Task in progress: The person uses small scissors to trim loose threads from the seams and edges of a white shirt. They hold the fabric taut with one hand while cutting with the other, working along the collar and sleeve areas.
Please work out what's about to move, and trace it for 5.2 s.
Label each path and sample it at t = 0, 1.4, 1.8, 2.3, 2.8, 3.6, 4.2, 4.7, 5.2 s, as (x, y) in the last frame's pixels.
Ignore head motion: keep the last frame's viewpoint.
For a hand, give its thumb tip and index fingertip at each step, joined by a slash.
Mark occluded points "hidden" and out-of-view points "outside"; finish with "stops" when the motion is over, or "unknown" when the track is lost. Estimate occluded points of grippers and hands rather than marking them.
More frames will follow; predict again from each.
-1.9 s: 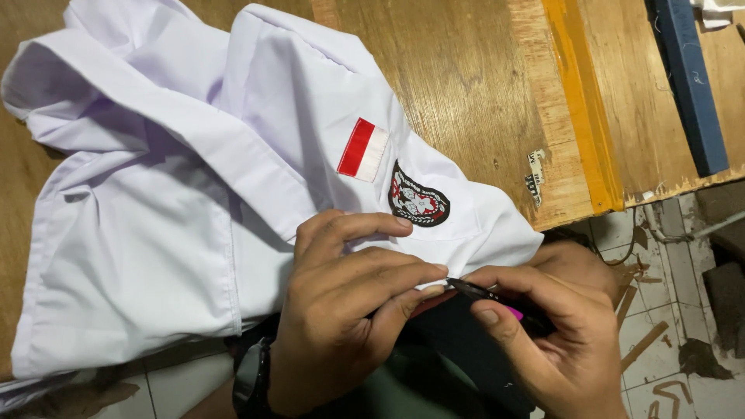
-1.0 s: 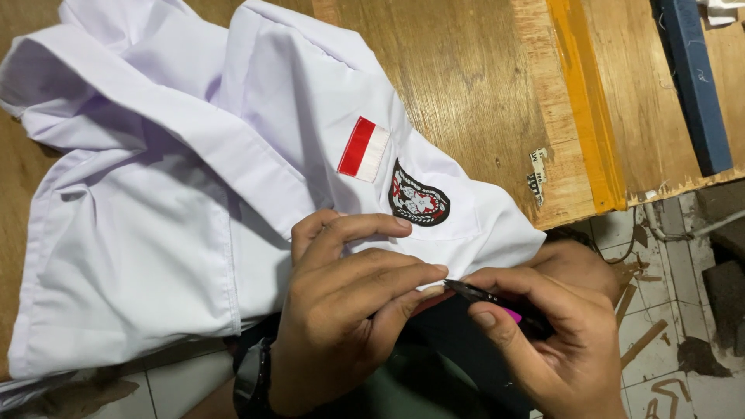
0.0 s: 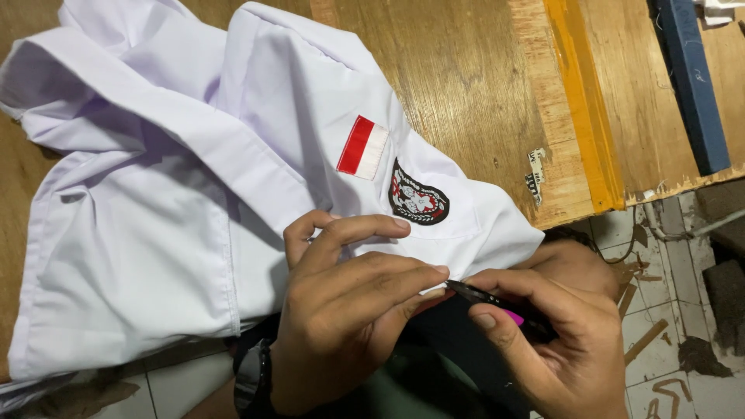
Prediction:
black and pink thread snips: (498, 305) (517, 266) (651, 231) (493, 285) (478, 295) (438, 269) (437, 274) stops
left hand: (439, 274)/(439, 279) (422, 266)/(443, 270) (376, 267)/(405, 264) (383, 315)/(368, 341) (374, 252)/(368, 210) (380, 251)/(359, 204) (381, 260)/(357, 206) (384, 264)/(365, 212) (385, 265)/(372, 216)
right hand: (476, 306)/(474, 284) (453, 274)/(456, 254) (588, 212)/(647, 195) (443, 272)/(465, 239) (438, 302)/(447, 247) (452, 262)/(439, 301) (452, 268)/(436, 306) (454, 270)/(438, 309) (443, 270)/(449, 310)

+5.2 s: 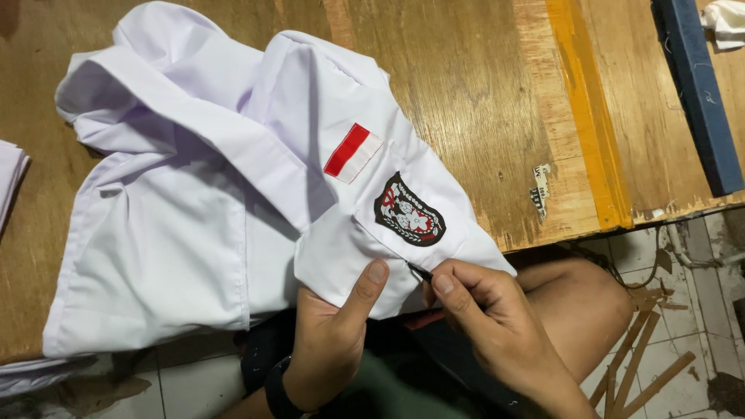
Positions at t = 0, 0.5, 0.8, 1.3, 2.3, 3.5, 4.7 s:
black and pink thread snips: (432, 282) (430, 282) (436, 294) (421, 277) (413, 277) (394, 252) (391, 257)
left hand: (382, 267)/(373, 220) (383, 269)/(372, 223) (382, 267)/(367, 218) (385, 270)/(378, 225) (382, 274)/(371, 225) (351, 235)/(362, 216) (348, 243)/(354, 231)
right hand: (439, 275)/(444, 315) (433, 278)/(435, 313) (437, 294)/(446, 327) (427, 277)/(426, 314) (417, 276)/(422, 311) (407, 252)/(397, 289) (393, 255)/(397, 291)

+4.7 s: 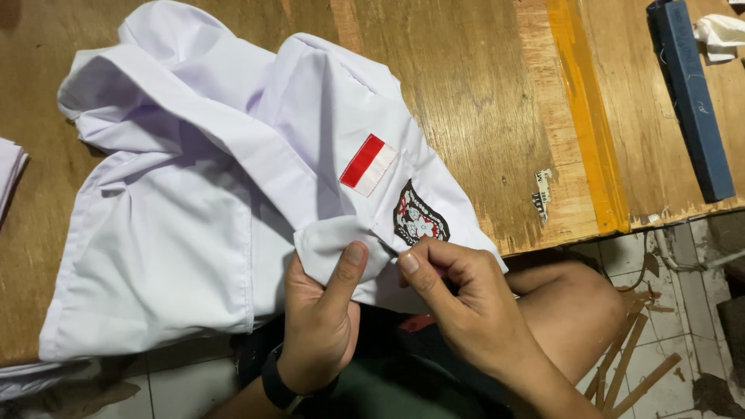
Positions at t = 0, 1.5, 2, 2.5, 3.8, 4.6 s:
white shirt with flag patch and badge: (269, 189) (282, 191) stops
black and pink thread snips: (402, 260) (451, 296) (461, 306) (464, 310) (452, 325) (469, 301)
left hand: (360, 245)/(365, 233) (418, 286)/(416, 251) (408, 282)/(404, 237) (408, 281)/(396, 235) (382, 269)/(370, 223) (416, 276)/(412, 239)
right hand: (404, 258)/(406, 293) (466, 296)/(445, 326) (477, 305)/(451, 329) (479, 308)/(452, 336) (453, 329)/(457, 361) (446, 274)/(439, 261)

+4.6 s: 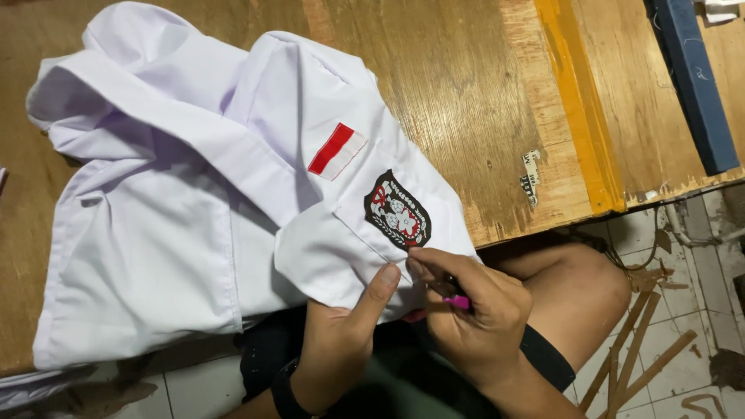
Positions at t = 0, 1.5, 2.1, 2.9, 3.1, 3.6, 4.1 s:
white shirt with flag patch and badge: (250, 187) (243, 193) (235, 194) (236, 202) stops
black and pink thread snips: (449, 293) (426, 320) (447, 340) outside (382, 375) (447, 367) (493, 310)
left hand: (395, 270)/(390, 232) (338, 264)/(353, 221) (302, 260)/(345, 216) (206, 262)/(349, 216) (204, 261)/(342, 209) (257, 270)/(309, 210) (280, 249)/(299, 195)
right hand: (426, 267)/(417, 254) (414, 312)/(398, 220) (416, 332)/(415, 246) outside/(321, 410) (381, 372)/(341, 304) (403, 365)/(373, 330) (456, 307)/(454, 265)

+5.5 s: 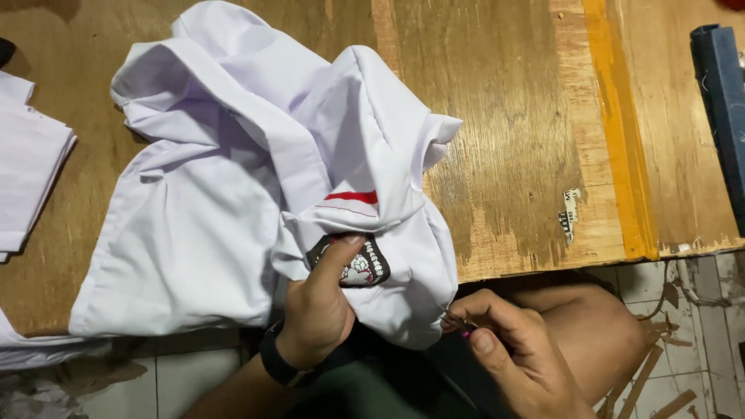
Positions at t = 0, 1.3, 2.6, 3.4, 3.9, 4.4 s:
black and pink thread snips: (463, 327) (477, 290) (482, 283) (510, 262) (486, 246) (494, 291)
left hand: (359, 230)/(349, 201) (425, 287)/(406, 269) (425, 289)/(415, 270) (417, 288)/(414, 262) (432, 293)/(420, 252) (379, 266)/(382, 241)
right hand: (478, 335)/(450, 323) (469, 309)/(462, 264) (472, 295)/(457, 266) (527, 265)/(497, 252) (457, 266)/(460, 248) (494, 305)/(478, 258)

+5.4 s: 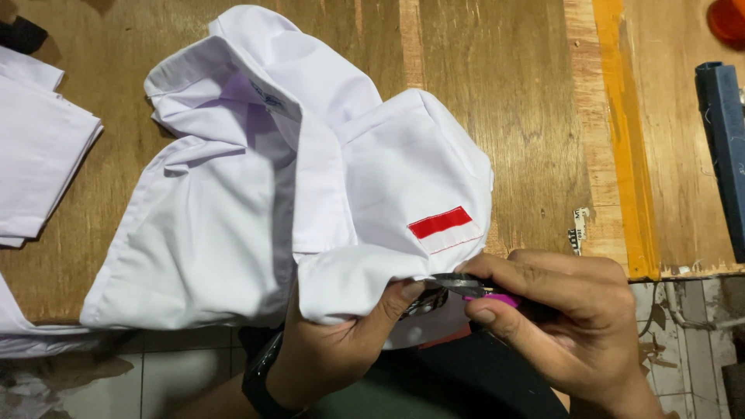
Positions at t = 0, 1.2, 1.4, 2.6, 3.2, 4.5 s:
white shirt with flag patch and badge: (300, 190) (303, 190) (304, 190) (291, 199) (293, 201) (293, 174)
black and pink thread snips: (484, 292) (484, 292) (485, 291) (553, 257) (473, 215) (498, 237)
left hand: (416, 288)/(418, 279) (417, 287)/(419, 279) (420, 288)/(419, 279) (266, 273)/(259, 222) (288, 253)/(265, 205) (408, 232)/(406, 168)
right hand: (471, 305)/(470, 264) (468, 299)/(467, 265) (470, 299)/(467, 266) (512, 261)/(512, 250) (433, 216)/(440, 239) (477, 226)/(473, 224)

